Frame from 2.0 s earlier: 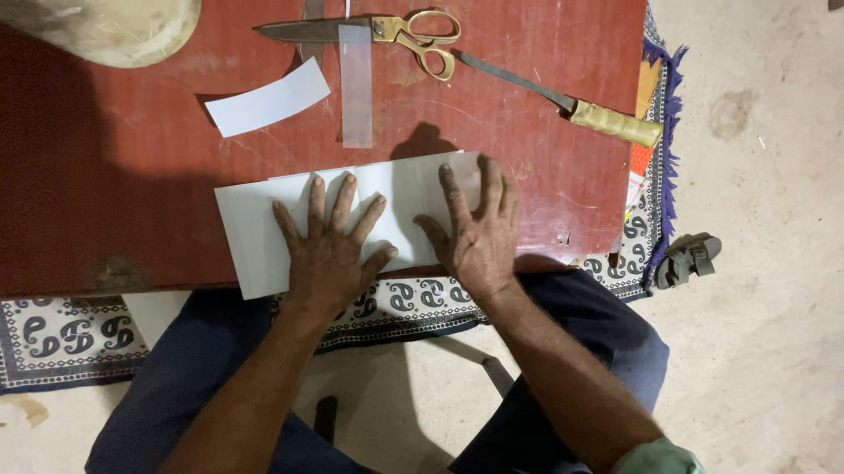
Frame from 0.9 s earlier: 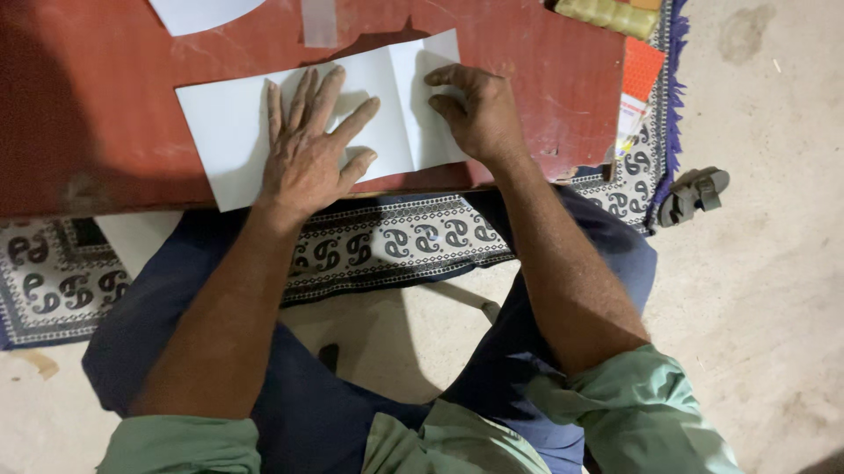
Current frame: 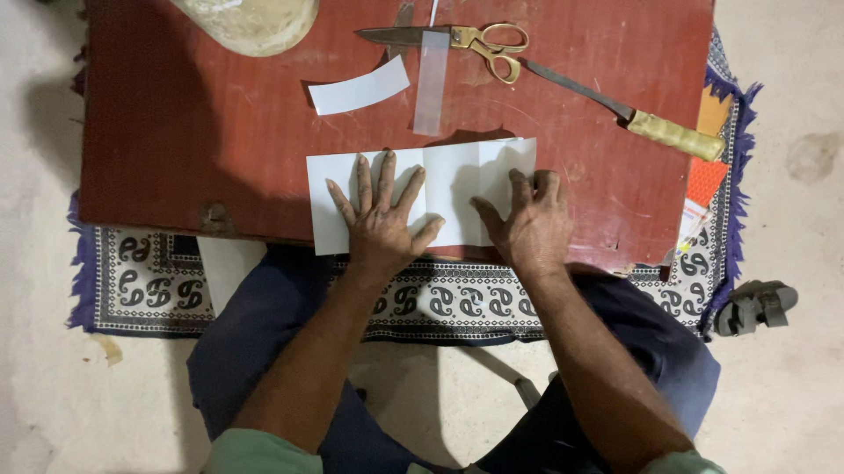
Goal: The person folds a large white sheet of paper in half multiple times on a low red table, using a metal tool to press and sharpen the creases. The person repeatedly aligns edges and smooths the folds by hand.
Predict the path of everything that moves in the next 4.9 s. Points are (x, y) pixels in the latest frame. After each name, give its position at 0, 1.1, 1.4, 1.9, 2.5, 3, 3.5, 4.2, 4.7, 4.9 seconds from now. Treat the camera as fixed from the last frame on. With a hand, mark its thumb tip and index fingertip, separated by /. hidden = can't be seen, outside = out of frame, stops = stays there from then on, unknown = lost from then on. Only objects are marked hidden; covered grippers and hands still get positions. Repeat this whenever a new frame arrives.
creased white paper sheet: (422, 198) (417, 196) (407, 197) (401, 194) (394, 193) (393, 192) (390, 194) (390, 192) (402, 196) (404, 193)
left hand: (441, 221)/(418, 174) (431, 221)/(428, 183) (427, 221)/(420, 185) (421, 224)/(412, 188) (416, 224)/(407, 189) (414, 222)/(405, 188) (409, 224)/(399, 187) (405, 224)/(394, 188) (419, 221)/(412, 183) (421, 220)/(414, 181)
right hand: (481, 203)/(516, 174) (473, 203)/(519, 154) (466, 204)/(520, 156) (461, 200)/(512, 150) (457, 198)/(506, 161) (455, 193)/(503, 158) (450, 193)/(498, 164) (452, 190)/(500, 156) (461, 196)/(511, 146) (459, 187)/(510, 140)

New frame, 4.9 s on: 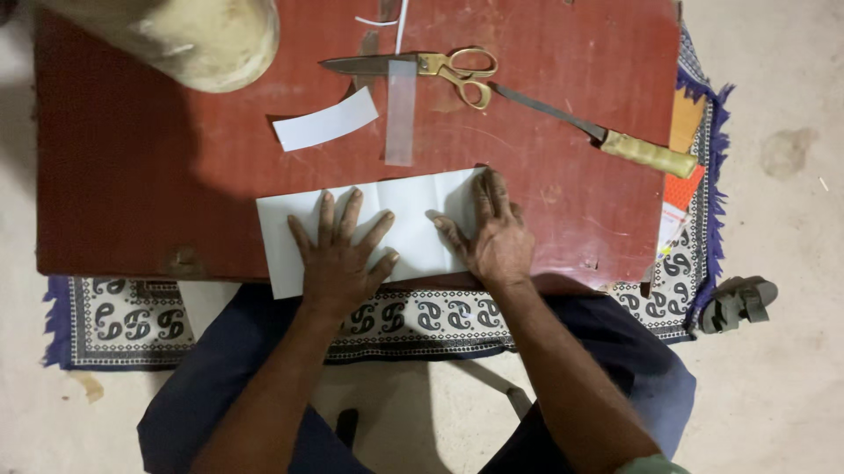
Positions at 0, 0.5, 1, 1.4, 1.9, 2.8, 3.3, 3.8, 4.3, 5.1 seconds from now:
creased white paper sheet: (377, 230) (375, 232) (366, 235) (365, 236) (362, 243) (369, 231) (356, 243) (366, 241) (361, 239) (359, 249)
long knife with yellowish handle: (600, 136) (600, 136) (600, 136) (600, 136) (600, 136) (600, 136) (600, 136) (600, 136) (598, 142) (603, 241)
left hand: (396, 257)/(387, 217) (390, 255)/(388, 219) (431, 254)/(445, 207) (433, 257)/(450, 204) (431, 263)/(455, 211) (348, 287)/(350, 232) (422, 239)/(453, 191) (447, 229)/(435, 217) (455, 225)/(481, 206) (449, 248)/(480, 226)
right hand: (434, 222)/(483, 171) (434, 221)/(481, 175) (460, 214)/(481, 184) (477, 263)/(484, 244) (490, 320)/(502, 299) (376, 251)/(410, 197) (467, 249)/(468, 211) (515, 228)/(509, 217) (539, 99)/(544, 83) (518, 260)/(508, 255)

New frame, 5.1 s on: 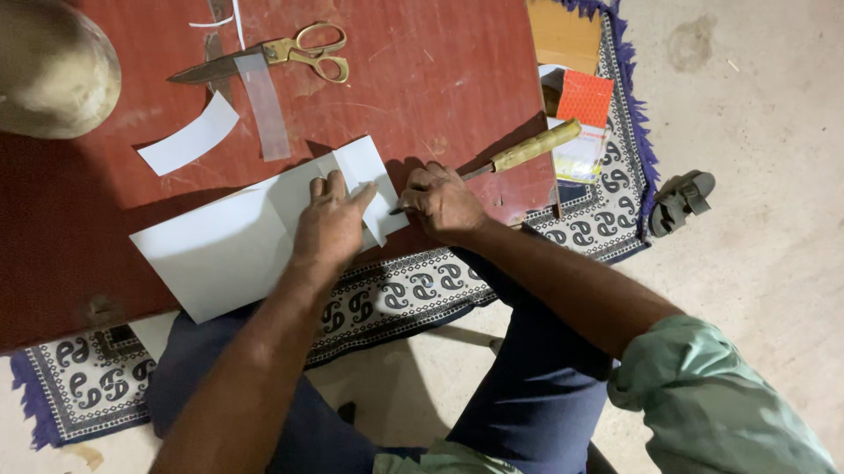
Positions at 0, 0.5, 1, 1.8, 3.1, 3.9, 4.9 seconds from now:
creased white paper sheet: (261, 237) (262, 234) (259, 244) (279, 249) (159, 293) (268, 262) (251, 249)
plain white paper sheet: (373, 187) (373, 187) (373, 187) (373, 187) (334, 300) (368, 285) (357, 234)
long knife with yellowish handle: (488, 167) (466, 113) (483, 161) (482, 108) (430, 67) stops
left hand: (350, 214)/(373, 185) (351, 219)/(374, 184) (350, 218)/(361, 194) (372, 278)/(356, 225) (197, 331)/(202, 292) (233, 276)/(248, 267) (291, 263)/(256, 228)
right hand: (413, 206)/(402, 205) (372, 120)/(368, 115) (413, 214)/(407, 210) (411, 168)/(403, 168) (386, 310)/(385, 296) (257, 296)/(261, 262) (397, 257)/(416, 235)

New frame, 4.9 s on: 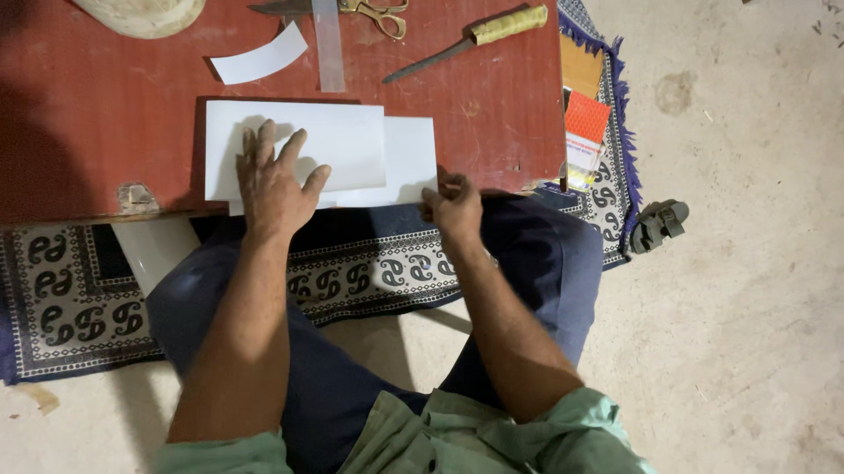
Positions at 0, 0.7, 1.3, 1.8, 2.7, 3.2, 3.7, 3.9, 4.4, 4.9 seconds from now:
creased white paper sheet: (297, 150) (331, 144) (333, 150) (334, 150) (349, 140) (350, 132) (351, 128) (352, 130) (349, 122) (341, 123)
plain white paper sheet: (389, 163) (421, 141) (421, 142) (426, 127) (442, 124) (440, 117) stops
left hand: (330, 171)/(305, 132) (365, 166)/(321, 121) (369, 173)/(320, 133) (369, 171)/(321, 132) (363, 165)/(348, 133) (371, 159)/(356, 116) (362, 157)/(360, 120) (364, 157)/(366, 121) (371, 156)/(372, 123) (358, 164)/(357, 118)
right hand: (423, 186)/(441, 173) (455, 166)/(469, 152) (461, 159)/(477, 149) (406, 161)/(426, 118) (445, 133)/(444, 123) (438, 134)/(436, 120) (426, 126)/(428, 104) (427, 122)/(423, 93) (410, 115)/(410, 95) (368, 123)/(369, 101)

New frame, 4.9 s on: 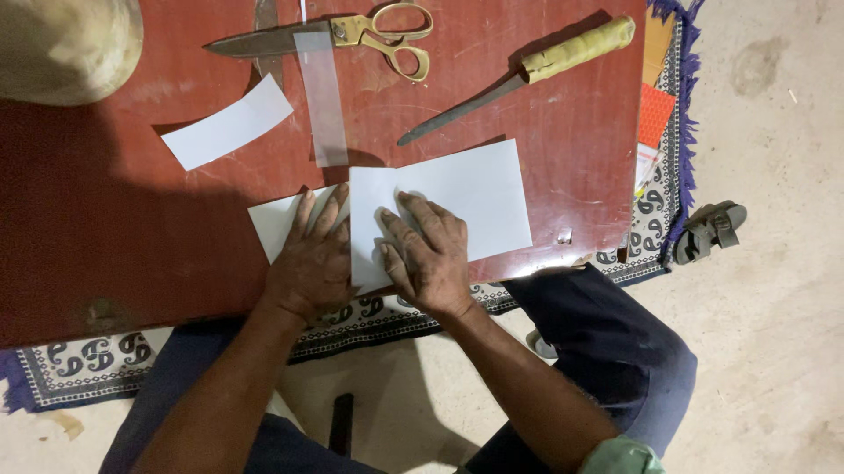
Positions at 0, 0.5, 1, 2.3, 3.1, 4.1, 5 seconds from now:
creased white paper sheet: (350, 234) (347, 238) (341, 244) (321, 246) (326, 251) (330, 248) (335, 248)
left hand: (372, 271)/(369, 215) (350, 257)/(347, 222) (366, 290)/(339, 264) (372, 291)/(359, 255) (368, 292)/(359, 262) (372, 293)/(364, 262) (371, 286)/(379, 264)
right hand: (386, 247)/(385, 214) (401, 249)/(402, 228) (391, 294)/(386, 254) (403, 305)/(373, 259) (405, 307)/(371, 260) (393, 297)/(391, 247) (377, 152)/(411, 108)

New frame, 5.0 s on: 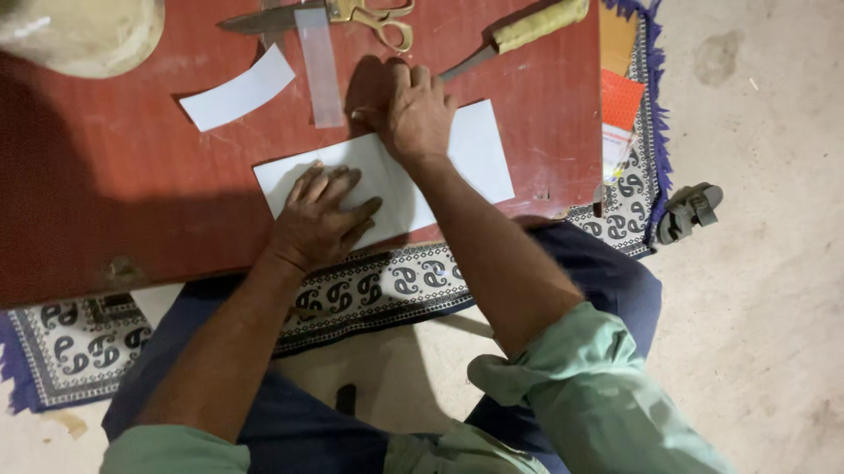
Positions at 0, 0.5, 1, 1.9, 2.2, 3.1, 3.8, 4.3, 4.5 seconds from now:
long knife with yellowish handle: (491, 49) (503, 49) (497, 99) (488, 185) (504, 188) (483, 88) (507, 143) (448, 340) (426, 357)
left hand: (369, 223)/(376, 202) (371, 227)/(378, 205) (372, 229)/(380, 210) (370, 234)/(375, 209) (370, 231)/(376, 204) (369, 224)/(377, 198) (361, 213)/(370, 201) (319, 234)/(373, 206) (330, 240)/(372, 211)
right hand: (372, 107)/(399, 66) (416, 92)/(406, 82) unknown

